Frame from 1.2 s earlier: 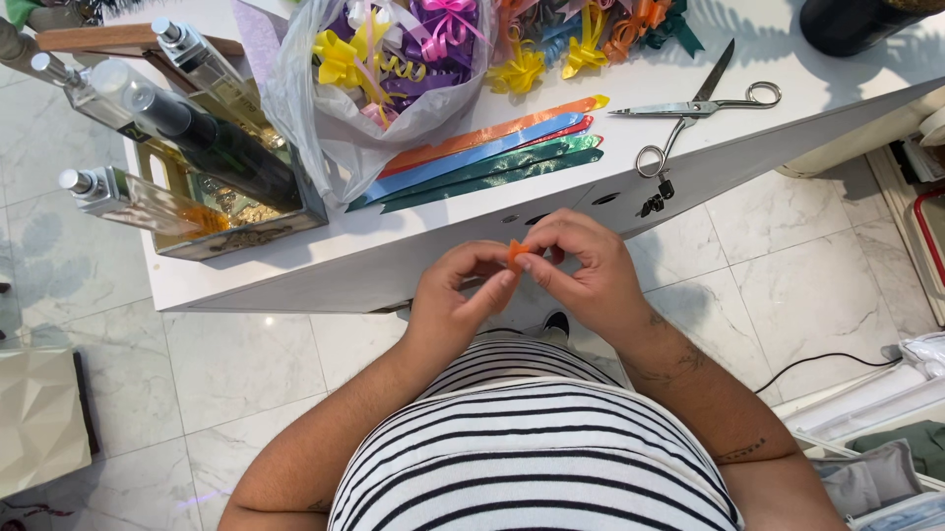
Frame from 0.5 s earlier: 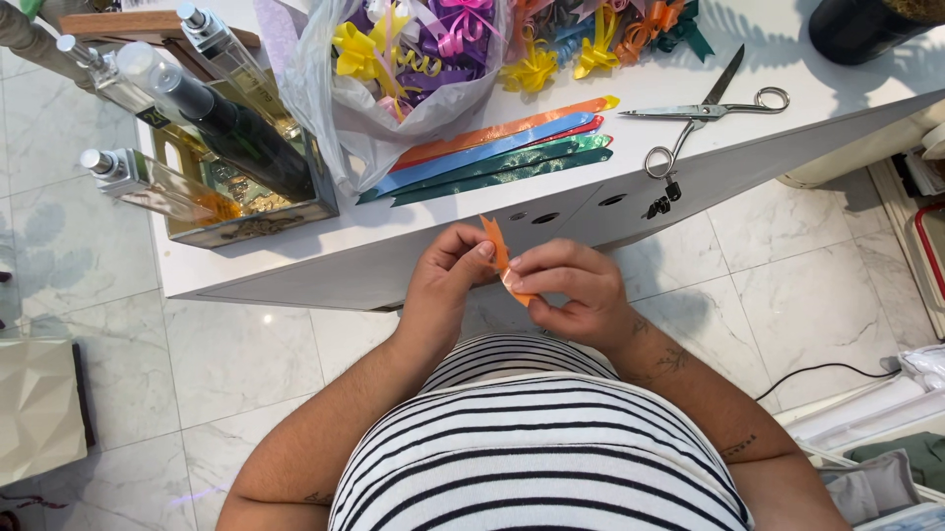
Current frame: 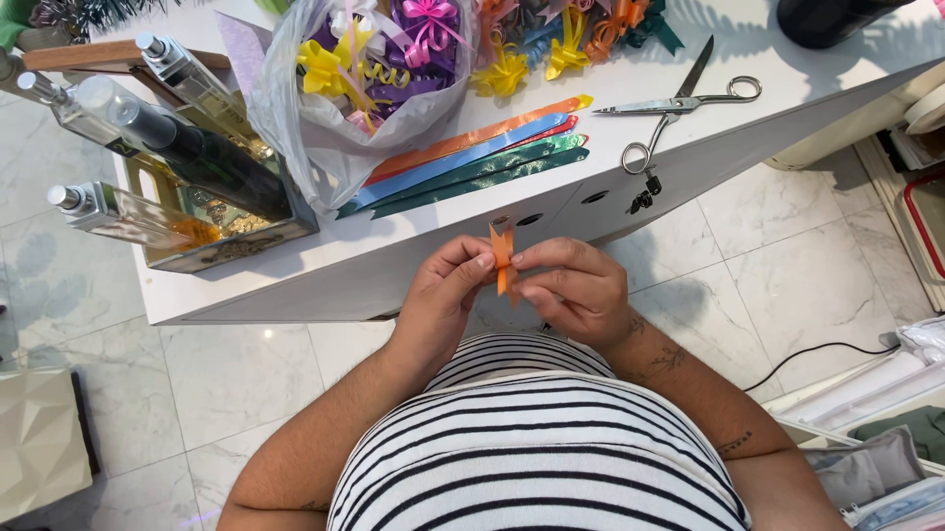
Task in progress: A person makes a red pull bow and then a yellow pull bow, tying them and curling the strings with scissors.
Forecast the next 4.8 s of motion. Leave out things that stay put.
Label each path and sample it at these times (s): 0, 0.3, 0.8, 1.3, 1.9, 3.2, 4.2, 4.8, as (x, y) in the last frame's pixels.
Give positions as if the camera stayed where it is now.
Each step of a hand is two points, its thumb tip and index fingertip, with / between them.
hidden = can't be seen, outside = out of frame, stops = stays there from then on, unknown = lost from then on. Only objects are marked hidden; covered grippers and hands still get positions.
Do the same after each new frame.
orange ribbon pull bow: (502, 258) (504, 265) (522, 264) (507, 256) (525, 274) (650, 311) (575, 303) (600, 317)
left hand: (492, 252)/(501, 257) (494, 259)/(499, 254) (509, 276)/(499, 265) (503, 271)/(502, 260) (518, 271)/(514, 264) (623, 309)/(622, 314) (565, 315)/(569, 318) (595, 322)/(595, 323)
right hand: (528, 287)/(517, 288) (506, 277)/(508, 274) (511, 265)/(507, 259) (503, 266)/(499, 266) (531, 257)/(524, 257) (735, 118)/(738, 123) (724, 100)/(721, 64) (680, 168)/(676, 136)

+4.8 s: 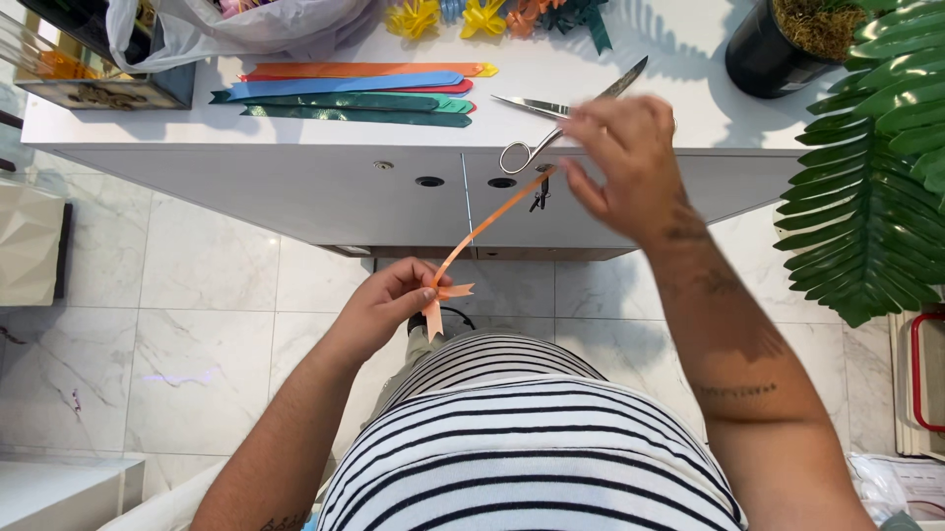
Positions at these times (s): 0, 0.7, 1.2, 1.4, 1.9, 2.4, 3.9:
orange ribbon pull bow: (439, 291) (481, 323) (472, 226) (474, 218) (458, 225) (479, 222) (469, 296)
left hand: (432, 293)/(431, 294) (480, 316)/(479, 320) (456, 225)/(460, 219) (459, 219)/(460, 212) (443, 224)/(447, 218) (465, 224)/(468, 223) (466, 291)/(467, 279)
right hand: (557, 170)/(555, 133) (535, 281)/(522, 277) (487, 259)/(490, 253) (466, 267)/(467, 261) (466, 275)/(469, 267) (458, 268)/(452, 257) (464, 276)/(458, 267)

